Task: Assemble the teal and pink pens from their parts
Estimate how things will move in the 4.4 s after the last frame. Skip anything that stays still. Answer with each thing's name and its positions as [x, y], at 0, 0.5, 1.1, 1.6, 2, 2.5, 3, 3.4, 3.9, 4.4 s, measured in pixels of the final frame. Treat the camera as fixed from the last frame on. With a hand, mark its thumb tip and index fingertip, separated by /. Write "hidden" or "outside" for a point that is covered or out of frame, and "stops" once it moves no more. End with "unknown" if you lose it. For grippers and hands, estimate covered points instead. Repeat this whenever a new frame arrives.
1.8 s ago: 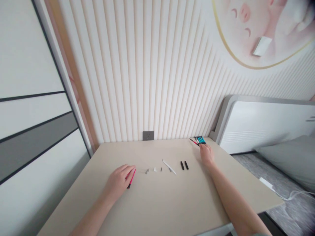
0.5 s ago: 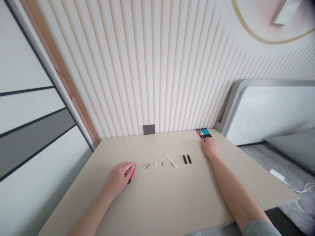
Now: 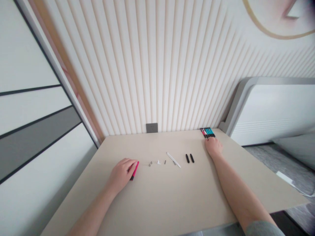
pink pen barrel: [130, 168] [130, 168] [131, 167] [130, 167] [131, 167] [132, 166] [131, 165] [138, 165] [141, 168] [142, 169]
left hand: [136, 164]/[139, 164] [131, 165]/[133, 164] [132, 166]/[135, 167] [134, 167]/[135, 167] [133, 167]/[135, 166] [133, 166]/[135, 166] [133, 166]/[135, 167] [136, 165]/[140, 164] [140, 169]/[144, 166] [142, 172]/[146, 168]
right hand: [207, 139]/[209, 142] [199, 139]/[199, 141] [166, 160]/[164, 160] [176, 152]/[175, 153] [182, 150]/[180, 150] [182, 149]/[181, 149] [173, 155]/[172, 155] [160, 164]/[161, 162] [160, 164]/[160, 166] [158, 164]/[158, 166]

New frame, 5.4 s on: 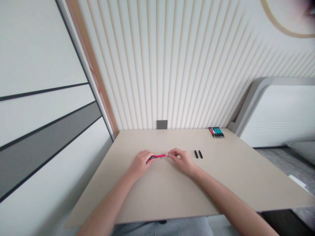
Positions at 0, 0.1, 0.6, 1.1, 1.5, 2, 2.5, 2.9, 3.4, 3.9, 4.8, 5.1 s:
white ink refill: [183, 155] [183, 155] [183, 155] [183, 155] [183, 155] [183, 155] [183, 155] [183, 155] [183, 155] [181, 150] stops
right hand: [170, 155]/[168, 155] [169, 156]/[168, 155] [168, 159]/[167, 159] [170, 156]/[168, 156] [169, 157]/[168, 156] [169, 158]/[169, 156] [170, 157]/[169, 154] [170, 158]/[168, 156] [184, 151]/[183, 152] [185, 153]/[184, 155] [184, 151]/[184, 154] [183, 148]/[182, 150]

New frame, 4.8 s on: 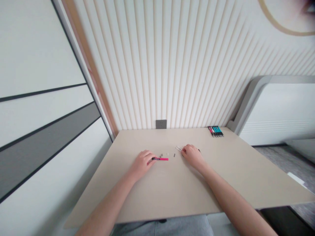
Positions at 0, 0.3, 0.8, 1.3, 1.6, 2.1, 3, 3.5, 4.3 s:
pink pen barrel: [160, 159] [160, 158] [159, 156] [156, 152] [157, 154] [156, 153] [157, 154] [156, 156] [155, 153]
white ink refill: [180, 149] [180, 148] [179, 147] [170, 150] [170, 152] [169, 151] [170, 153] [169, 154] [168, 151]
left hand: [156, 161]/[157, 159] [156, 161]/[157, 159] [155, 158]/[156, 157] [153, 155]/[154, 154] [153, 156]/[154, 155] [153, 155]/[154, 154] [153, 155]/[154, 155] [153, 157]/[154, 157] [151, 155]/[152, 154]
right hand: [183, 150]/[184, 153] [182, 147]/[182, 150] [180, 147]/[176, 145] [176, 152]/[173, 151] [175, 153]/[173, 153] [175, 153]/[173, 154] [175, 154]/[173, 154] [175, 156]/[173, 156] [181, 146]/[178, 146]

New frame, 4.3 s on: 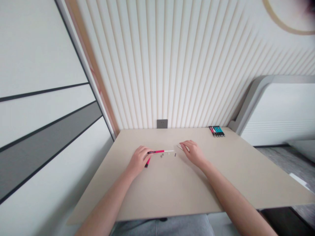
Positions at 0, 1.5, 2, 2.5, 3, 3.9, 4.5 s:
right hand: [182, 146]/[179, 146] [187, 153]/[187, 153] [185, 153]/[186, 155] [184, 156]/[182, 157] [181, 154]/[180, 155] [177, 154]/[174, 153] [177, 154]/[174, 154]

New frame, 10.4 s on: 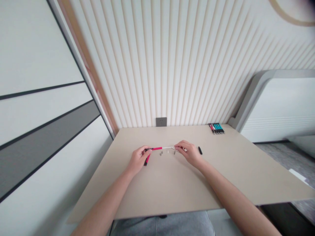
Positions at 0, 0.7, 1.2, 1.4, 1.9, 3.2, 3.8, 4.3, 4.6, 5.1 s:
black pen grip: [196, 149] [196, 149] [196, 149] [196, 149] [196, 149] [195, 147] [180, 147] [178, 149] [179, 148] [176, 151]
right hand: [177, 148]/[174, 149] [175, 149]/[173, 150] [176, 148]/[173, 148] [175, 149]/[173, 149] [174, 151]/[171, 152] [194, 148]/[194, 147] [180, 148]/[176, 147] [178, 151]/[174, 149] [178, 150]/[174, 148] [175, 153]/[171, 151]

